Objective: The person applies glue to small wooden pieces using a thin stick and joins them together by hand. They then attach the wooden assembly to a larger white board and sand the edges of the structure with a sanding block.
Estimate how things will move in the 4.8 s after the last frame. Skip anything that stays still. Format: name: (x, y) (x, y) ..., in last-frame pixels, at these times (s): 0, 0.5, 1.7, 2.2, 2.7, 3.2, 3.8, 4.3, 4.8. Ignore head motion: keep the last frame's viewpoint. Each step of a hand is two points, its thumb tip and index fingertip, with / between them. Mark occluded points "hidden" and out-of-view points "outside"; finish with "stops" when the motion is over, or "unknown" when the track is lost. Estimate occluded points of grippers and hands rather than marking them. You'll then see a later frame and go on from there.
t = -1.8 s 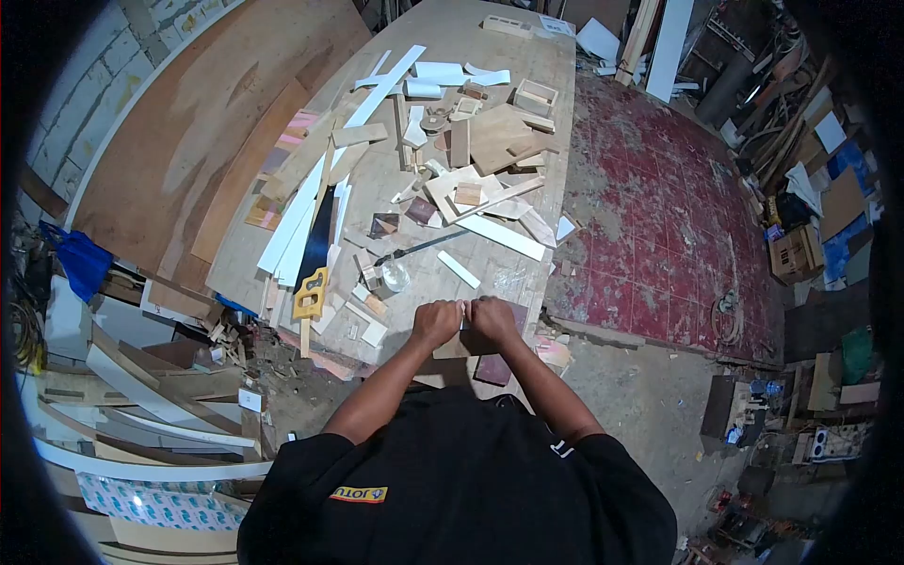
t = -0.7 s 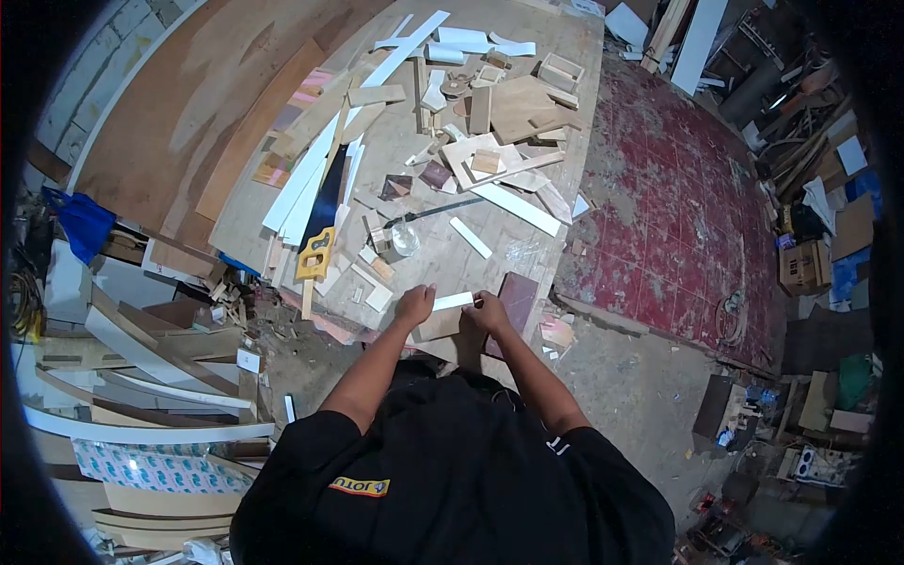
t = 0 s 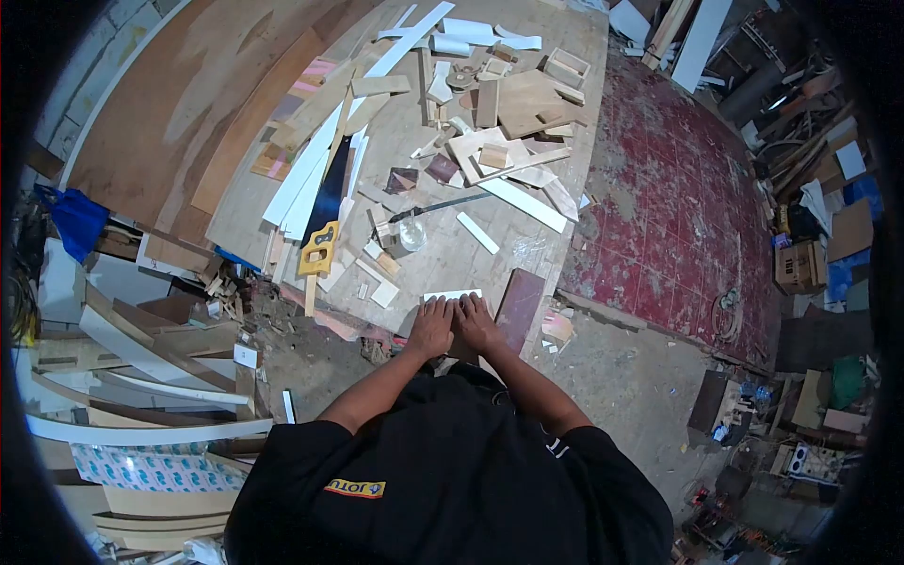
short white laminate strip: (452, 295) (453, 295) (464, 302) (459, 289) (467, 268) (457, 263) stops
small rectangular wooden block: (452, 319) (454, 318) (456, 317) (453, 306) (461, 285) stops
short white laminate strip with tan back: (477, 233) (477, 233) (477, 233) (477, 233) (477, 233) (475, 229) (411, 266) (390, 259) (369, 241)
left hand: (449, 330)/(450, 301) (450, 330)/(450, 303) (443, 291)/(432, 258) (432, 289)/(432, 291) (433, 276)/(432, 260) (409, 295)/(408, 298) (410, 272)/(423, 275) (382, 256)/(397, 264) (358, 232)/(378, 239)
right hand: (458, 321)/(455, 300) (462, 314)/(458, 301) (486, 303)/(488, 269) (484, 302)/(487, 296) (504, 279)/(509, 276) (489, 251)/(498, 246) (421, 302)/(428, 298) (373, 286)/(392, 239) (369, 284)/(374, 245)

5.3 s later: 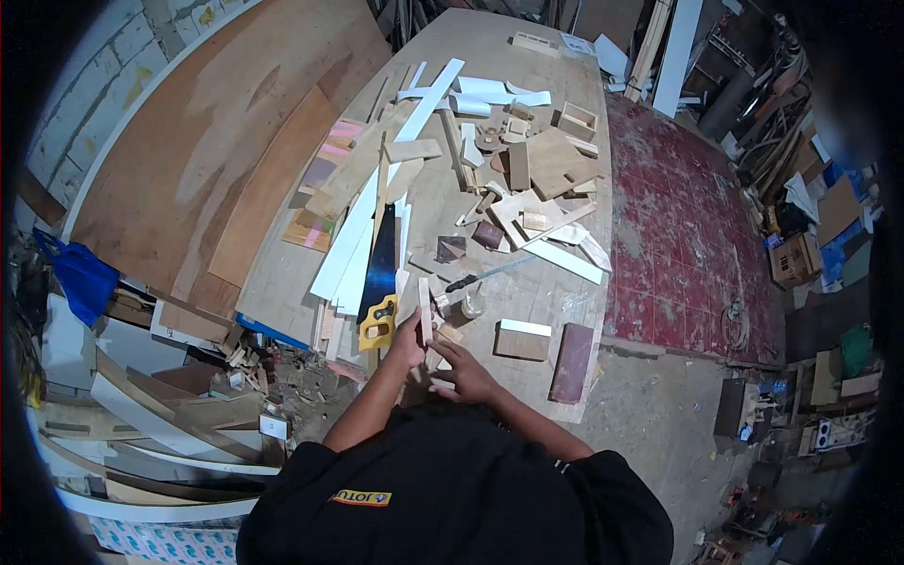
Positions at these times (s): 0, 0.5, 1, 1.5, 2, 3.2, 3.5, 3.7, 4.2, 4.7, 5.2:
short white laminate strip with tan back: (425, 311) (427, 317) (427, 319) (431, 314) (448, 311) (465, 312) (463, 311) (463, 311) (456, 304) (458, 303) (454, 295)
thin glue stick: hidden (462, 291) (464, 293) (477, 296) (511, 287) (500, 291) (496, 298) (494, 303) (487, 317) (486, 319) (486, 327)
left hand: (417, 306)/(432, 307) (419, 313)/(434, 308) (415, 315)/(429, 310) (422, 311)/(435, 307) (439, 303)/(453, 305) (458, 308)/(470, 304) (453, 303)/(468, 305) (454, 304)/(466, 304) (445, 299)/(464, 296) (447, 300)/(463, 294) (443, 295)/(460, 289)
right hand: (434, 387)/(425, 361) (477, 289)/(480, 280) (478, 288)/(482, 287) (492, 290)/(495, 288) (551, 289)/(545, 287) (539, 296)/(535, 293) (540, 299)/(535, 297) (536, 302)/(531, 300) (525, 311)/(520, 309) (526, 311)/(519, 313) (526, 315)/(519, 319)

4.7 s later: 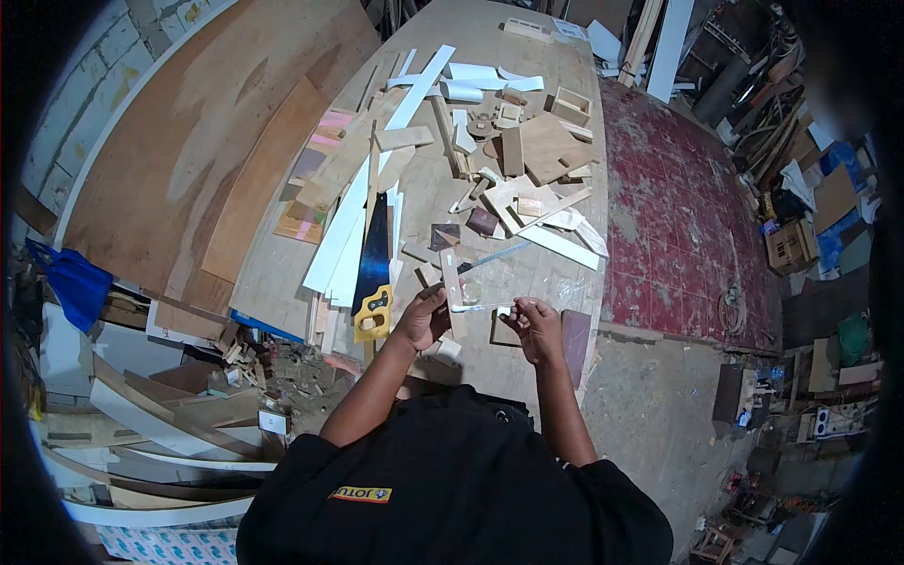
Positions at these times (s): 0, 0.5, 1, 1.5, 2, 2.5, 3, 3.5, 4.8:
short white laminate strip with tan back: (453, 292) (449, 284) (449, 289) (451, 293) (422, 290) (388, 295) (357, 312) (378, 286) (544, 358)
thin glue stick: (482, 308) (483, 316) (485, 322) (484, 317) (497, 297) hidden hidden hidden hidden
small brown glue spreader: (445, 237) (445, 237) (445, 237) (445, 237) (445, 237) (445, 237) (442, 237) (437, 226) (579, 335)
left hand: (441, 289)/(458, 283) (438, 285)/(455, 278) (440, 290)/(452, 278) (443, 297)/(457, 287) (411, 287)/(426, 279) (378, 290)/(389, 285) (345, 311)/(359, 303) (365, 284)/(380, 279) (535, 349)/(546, 348)
right hand: (523, 299)/(516, 301) (523, 303)/(515, 307) (523, 305)/(517, 313) (525, 303)/(519, 312) (534, 291)/(530, 294) (470, 255)/(482, 244) (444, 235)/(453, 231) (428, 233)/(431, 230) (590, 347)/(595, 341)

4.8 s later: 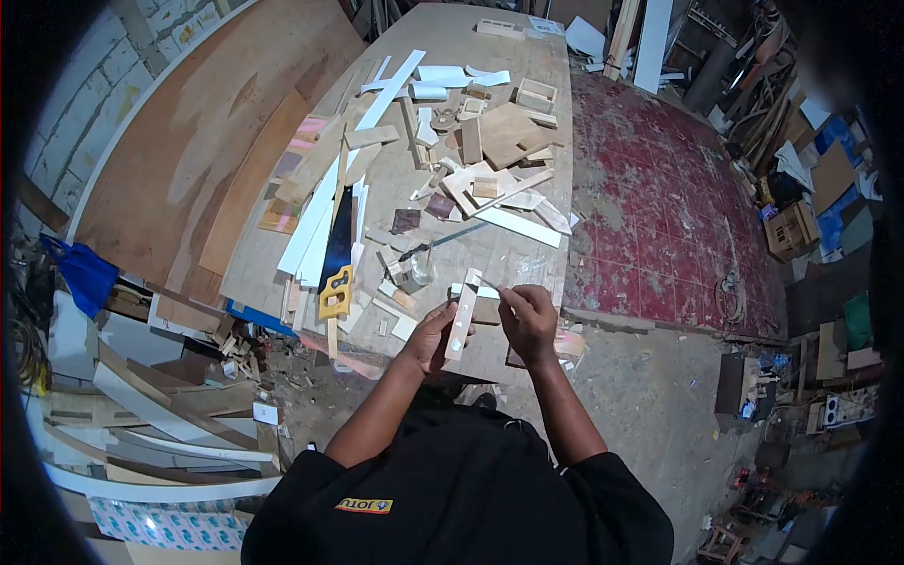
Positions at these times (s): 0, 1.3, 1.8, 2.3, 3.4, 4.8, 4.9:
short white laminate strip with tan back: (463, 314) (494, 323) (485, 318) (484, 315) (488, 326) stops
small brown glue spreader: (489, 285) (518, 333) (505, 344) (500, 353) (504, 361) (508, 342) (510, 340)
left hand: (450, 302)/(468, 305) (480, 312)/(499, 318) (472, 308)/(489, 312) (471, 307)/(488, 313) (480, 316)/(498, 314) stops
right hand: (505, 299)/(505, 290) (530, 347)/(529, 338) (519, 358)/(516, 347) (512, 363)/(510, 355) (515, 369)/(513, 361) (518, 360)/(517, 349) (519, 354)/(520, 341)

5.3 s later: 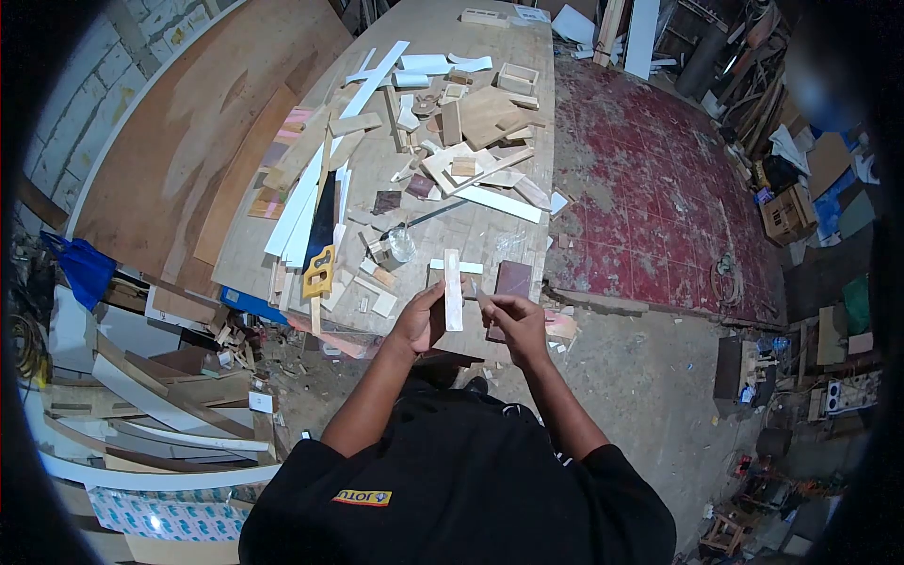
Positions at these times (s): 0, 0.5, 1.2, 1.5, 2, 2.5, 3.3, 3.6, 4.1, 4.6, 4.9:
small brown glue spreader: (483, 299) (472, 300) (469, 311) (476, 309) (460, 318) (469, 309) (475, 309) (476, 308) (470, 321) (463, 317) (474, 321)
left hand: (443, 278)/(464, 278) (443, 283)/(466, 281) (440, 278)/(464, 279) (439, 276)/(462, 276) (432, 278)/(455, 281) (431, 280)/(451, 278) (427, 275)/(446, 275) (433, 280)/(452, 279) (425, 279)/(444, 276) (437, 284)/(458, 287) (435, 281)/(453, 283)
right hand: (489, 307)/(485, 302) (476, 311)/(471, 305) (475, 318)/(469, 313) (482, 317)/(479, 308) (481, 337)/(473, 321) (477, 326)/(476, 310) (483, 325)/(483, 313) (476, 321)/(478, 314) (475, 331)/(473, 325) (482, 333)/(476, 320) (486, 333)/(479, 323)

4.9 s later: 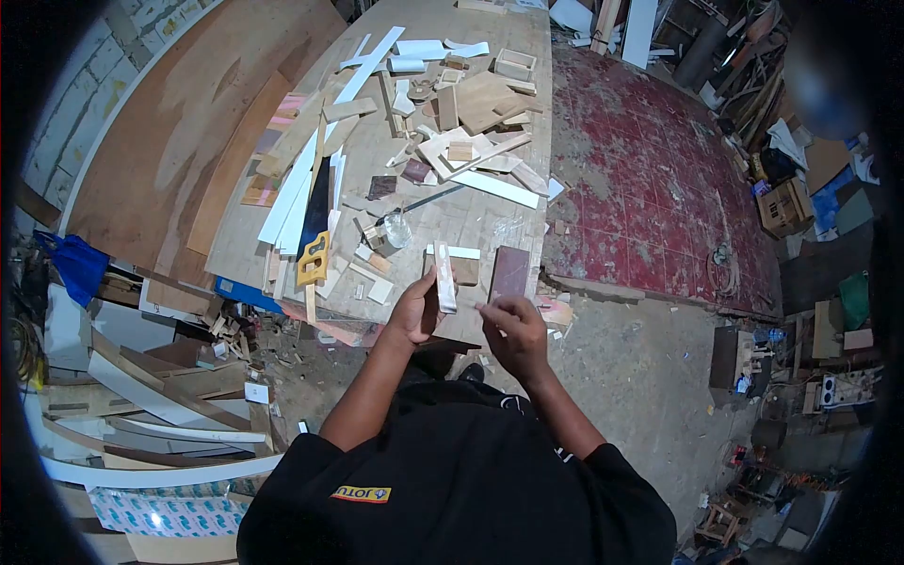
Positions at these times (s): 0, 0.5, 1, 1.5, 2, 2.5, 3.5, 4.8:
short white laminate strip with tan back: (445, 278) (449, 285) (451, 286) (450, 290) (443, 286) (448, 279) (445, 273) (456, 298)
small brown glue spreader: (475, 307) (468, 294) (465, 302) (462, 311) (462, 317) (457, 330) (451, 331) (482, 269)
left hand: (433, 266)/(451, 268) (438, 268)/(461, 276) (441, 270)/(462, 281) (448, 280)/(454, 283) (438, 271)/(449, 275) (434, 266)/(459, 271) (433, 261)/(454, 267) (448, 282)/(471, 288)
right hand: (486, 319)/(480, 309) (486, 306)/(482, 296) (482, 315)/(476, 306) (487, 319)/(481, 307) (482, 322)/(477, 312) (482, 332)/(475, 326) (479, 335)/(468, 328) (496, 288)/(497, 273)

